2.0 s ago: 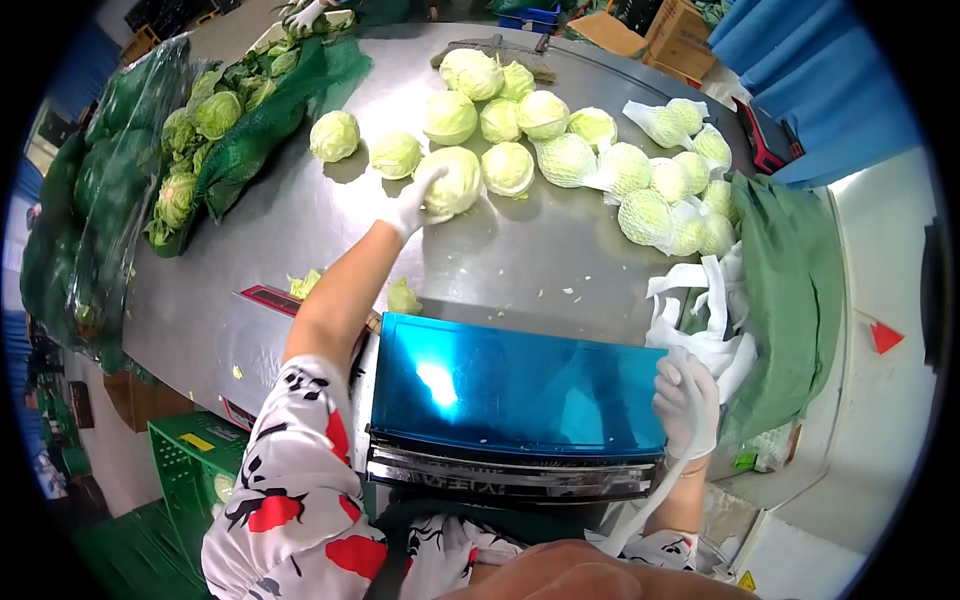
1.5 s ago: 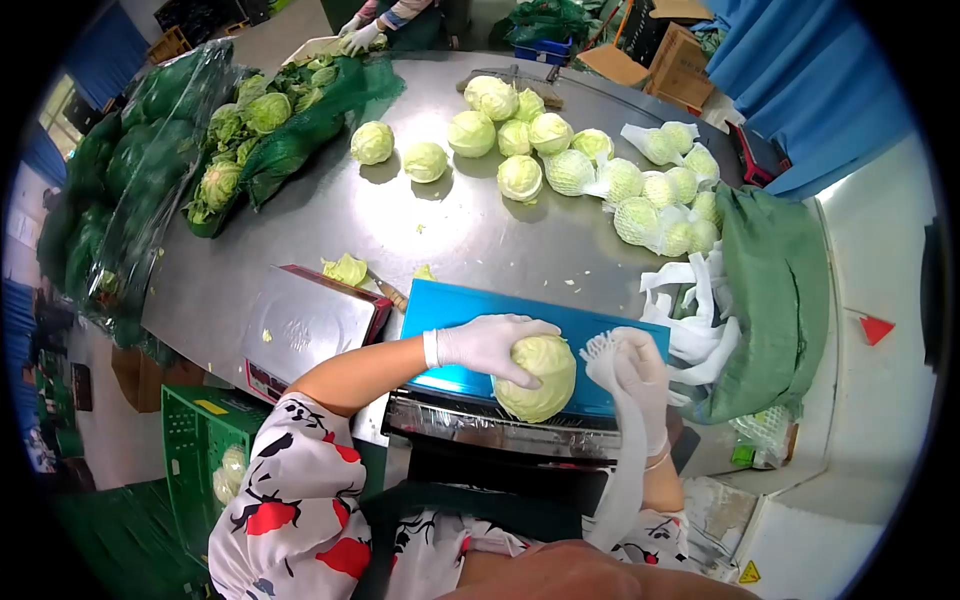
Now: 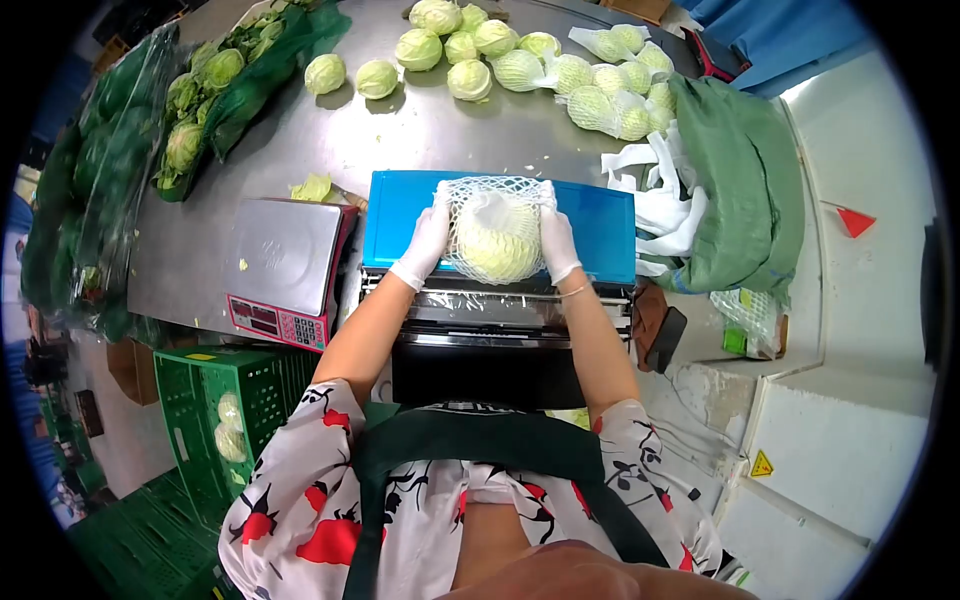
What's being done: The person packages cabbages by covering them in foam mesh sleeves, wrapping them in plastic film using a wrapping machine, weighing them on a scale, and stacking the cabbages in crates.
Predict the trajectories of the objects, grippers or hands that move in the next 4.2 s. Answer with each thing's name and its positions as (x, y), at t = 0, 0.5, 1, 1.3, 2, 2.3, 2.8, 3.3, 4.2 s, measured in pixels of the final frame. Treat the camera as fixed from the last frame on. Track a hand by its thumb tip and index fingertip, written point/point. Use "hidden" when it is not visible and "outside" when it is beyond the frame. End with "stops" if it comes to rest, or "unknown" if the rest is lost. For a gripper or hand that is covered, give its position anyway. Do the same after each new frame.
large pale green cabbage: (497, 235) (486, 214) (516, 244) (518, 241) (518, 241) (516, 223) (502, 391) (493, 382) (480, 424)
white foam mesh sleeve: (497, 225) (486, 215) (519, 237) (520, 235) (520, 235) (516, 223) (502, 391) (493, 382) (480, 424)
clear plastic film sheet: hidden hidden hidden (480, 305) (523, 229) (516, 235) (504, 377) (496, 380) (489, 416)
left hand: (442, 190)/(463, 204) (453, 184)/(485, 180) (435, 230)/(420, 198) (403, 306)/(373, 266) (475, 269)/(455, 161) (503, 261)/(496, 181) (473, 375)/(490, 379) (415, 382)/(428, 366) (456, 356)/(473, 355)
right hand: (547, 190)/(532, 215) (570, 163)/(563, 150) (545, 251)/(567, 222) (578, 307)/(614, 298) (574, 285)/(595, 190) (527, 261)/(535, 203) (522, 383)/(507, 381) (565, 391)/(554, 405) (478, 343)/(480, 343)

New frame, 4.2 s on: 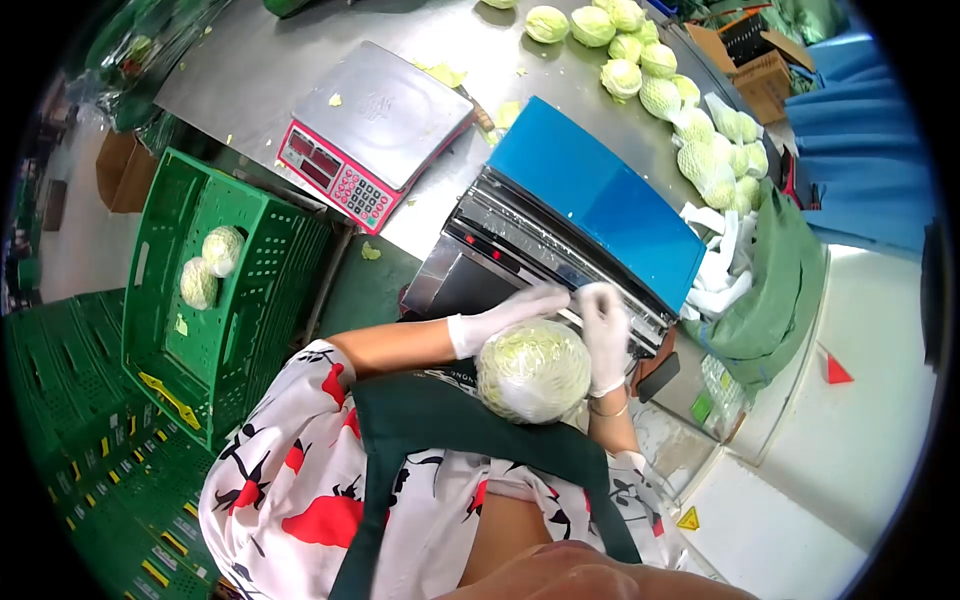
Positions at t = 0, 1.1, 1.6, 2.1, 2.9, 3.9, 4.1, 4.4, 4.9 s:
large pale green cabbage: (533, 371) (226, 300) hidden hidden hidden hidden hidden hidden hidden
pale green cabbage with a loose leaf: outside outside outside outside (643, 211) stops
white foam mesh sleeve: (533, 371) (226, 300) hidden hidden hidden hidden hidden hidden hidden
white foam mesh sleeve: hidden hidden hidden hidden (730, 216) (701, 302) (708, 317) (612, 315) (633, 221)
clear plastic film sheet: (533, 367) (226, 300) hidden hidden hidden hidden hidden hidden hidden
left hand: (562, 295)/(569, 302) (164, 275)/(157, 282) (474, 4)/outside outside (619, 234)/(667, 204) (681, 233)/(686, 201) (652, 242)/(662, 251) (592, 318)/(595, 324) (612, 165)/(601, 152)
right hand: (584, 294)/(582, 294) (552, 123)/(570, 104) (576, 120)/(586, 114) (572, 123)/(590, 108) (706, 200)/(707, 195) (700, 213)/(704, 197) (701, 239)/(681, 222) (695, 317)/(672, 306) (690, 232)/(671, 233)

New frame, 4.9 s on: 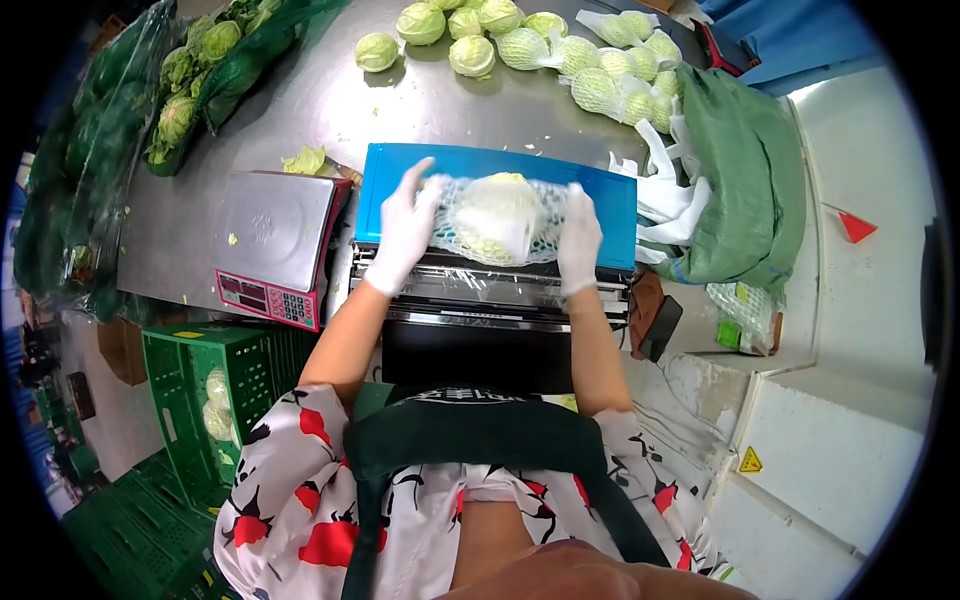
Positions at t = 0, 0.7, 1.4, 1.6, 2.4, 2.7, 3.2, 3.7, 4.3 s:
pale green cabbage with a loose leaf: (499, 217) (485, 176) (516, 221) (516, 221) (516, 221) (511, 213) (488, 372) (477, 379) (475, 413)
white foam mesh sleeve: (498, 219) (484, 178) (516, 215) (516, 215) (516, 215) (510, 213) (487, 372) (476, 380) (470, 414)
clear plastic film sheet: hidden hidden (483, 281) (480, 288) (516, 207) (510, 222) (483, 364) (475, 382) (463, 415)
left hand: (438, 180)/(432, 169) (435, 149)/(483, 138) (455, 212)/(437, 180) (384, 283)/(361, 245) (473, 253)/(467, 146) (496, 242)/(495, 171) (468, 358)/(484, 375) (398, 368)/(406, 351) (440, 344)/(446, 346)
right hand: (576, 189)/(565, 197) (558, 169)/(535, 170) (536, 256)/(582, 211) (581, 290)/(622, 279) (560, 260)/(588, 166) (522, 249)/(531, 190) (518, 356)/(492, 372) (566, 376)/(555, 393) (467, 384)/(440, 371)

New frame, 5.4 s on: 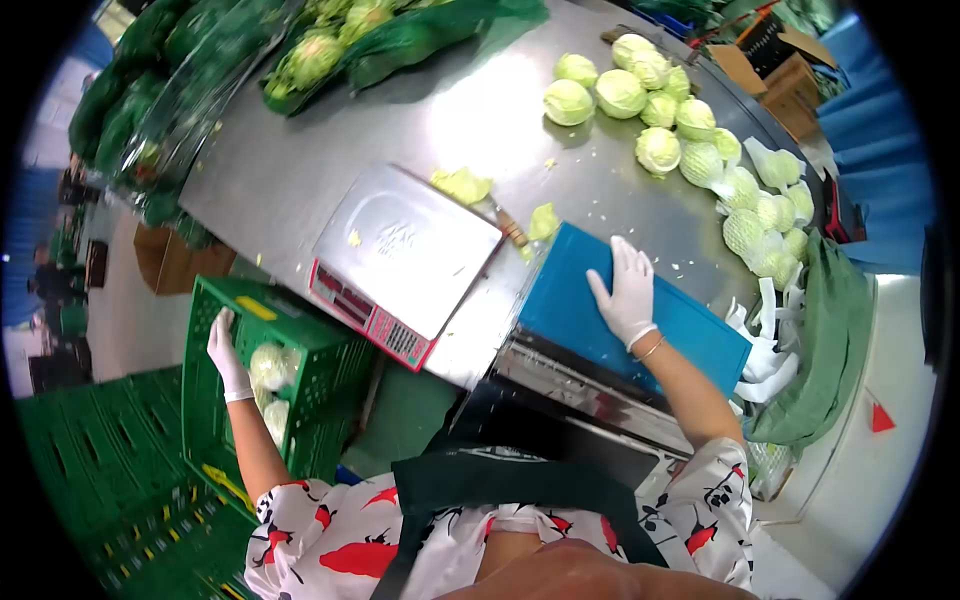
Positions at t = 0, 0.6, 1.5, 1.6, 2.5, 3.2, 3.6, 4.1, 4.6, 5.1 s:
small pale green cabbage: (569, 102) (575, 106) (411, 230) (412, 230) (414, 225) (621, 314) (644, 348) stops
small pale green cabbage: (576, 70) (576, 70) (576, 70) (576, 70) (558, 80) (693, 331) (691, 362) stops
white foam mesh sleeve: hidden hidden hidden hidden hidden hidden hidden (756, 338) (827, 399) (711, 505)
left hand: (221, 318)/(227, 307) (589, 82)/(561, 93) (398, 222)/(378, 183) (360, 208)/(345, 181) (426, 267)/(396, 187) (627, 351)/(619, 273) (636, 389)/(645, 311) (624, 382)/(637, 318) (649, 399)/(681, 362) (691, 456)/(704, 428)
right hand: (593, 274)/(618, 238) (593, 271)/(620, 235) (601, 224)/(623, 197) (602, 154)/(624, 128) (551, 92)/(564, 65) (670, 345)/(721, 329) (688, 401)/(716, 391) (748, 332)/(745, 332) (855, 394)/(859, 381) (704, 462)/(719, 458)

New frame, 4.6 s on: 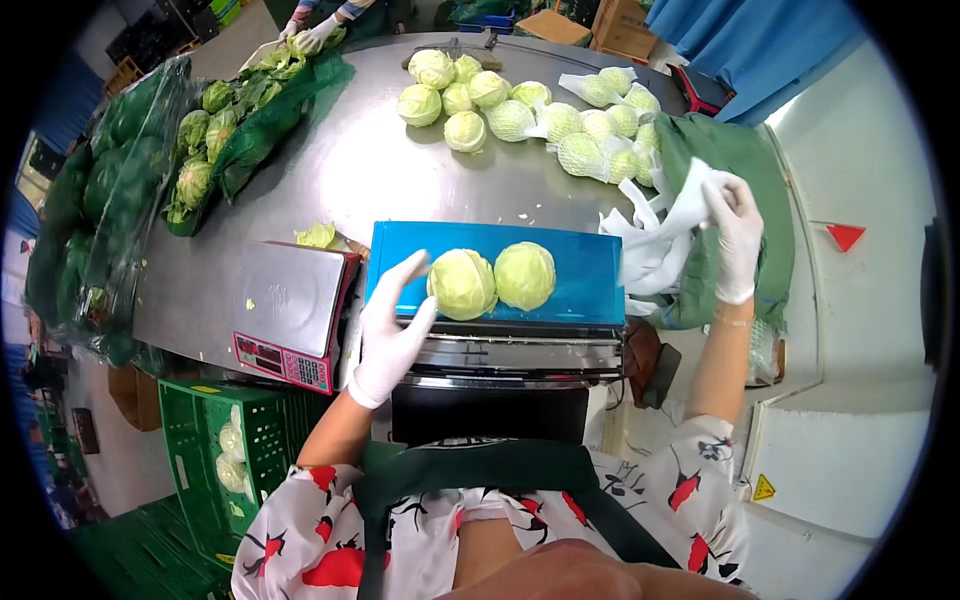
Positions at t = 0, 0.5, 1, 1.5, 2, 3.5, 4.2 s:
white foam mesh sleeve: (678, 214) (582, 379) (483, 437) (524, 307) (498, 396) (496, 272) (507, 277)
left hand: (427, 301)/(420, 254) (509, 338)/(518, 309) (496, 358)/(507, 341) (442, 337)/(465, 338) (449, 410)/(473, 410) (445, 235)/(463, 238) (463, 262)/(454, 239)
right hand: (708, 186)/(707, 173) (518, 335)/(523, 321) (495, 353)/(509, 331) (525, 354)/(525, 324) (598, 344)/(563, 322) (546, 231)/(533, 240) (554, 258)/(554, 247)

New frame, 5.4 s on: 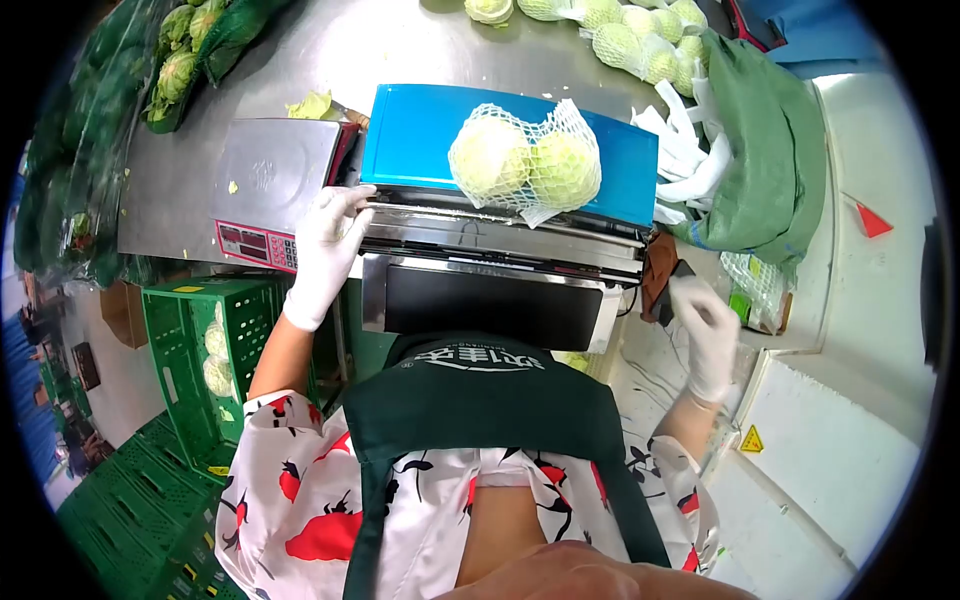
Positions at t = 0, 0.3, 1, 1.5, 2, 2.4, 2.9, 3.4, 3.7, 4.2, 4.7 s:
small pale green cabbage: (489, 157) (489, 157) (489, 157) (489, 157) (489, 157) (489, 157) (489, 157) (489, 157) (489, 143) (482, 167) (469, 309)
small pale green cabbage: (564, 168) (564, 168) (564, 168) (564, 168) (564, 168) (564, 168) (564, 168) (564, 168) (561, 154) (559, 181) (533, 321)
white foam mesh sleeve: (526, 162) (526, 162) (526, 162) (526, 162) (526, 162) (526, 162) (526, 162) (526, 162) (524, 145) (519, 176) (502, 315)
clear plastic film sheet: hidden hidden hidden hidden (475, 228) (471, 230) (495, 234) (546, 221) (528, 148) (522, 183) (501, 305)
left hand: (375, 225)/(378, 206) (378, 217)/(395, 199) (387, 204)/(388, 202) (376, 222)/(374, 194) (403, 231)/(392, 196) (412, 228)/(412, 197) (421, 226)/(431, 224) (449, 250)/(465, 188) (459, 193)/(479, 92) (473, 184)/(470, 145) (456, 289)/(468, 310)
right hand: (673, 309)/(670, 300) (603, 245)/(593, 228) (559, 227)/(559, 222) (565, 234)/(573, 220) (537, 246)/(563, 218) (524, 237)/(535, 225) (569, 229)/(560, 225) (677, 281)/(672, 261) (565, 200)/(591, 109) (569, 191)/(577, 159) (553, 297)/(528, 309)

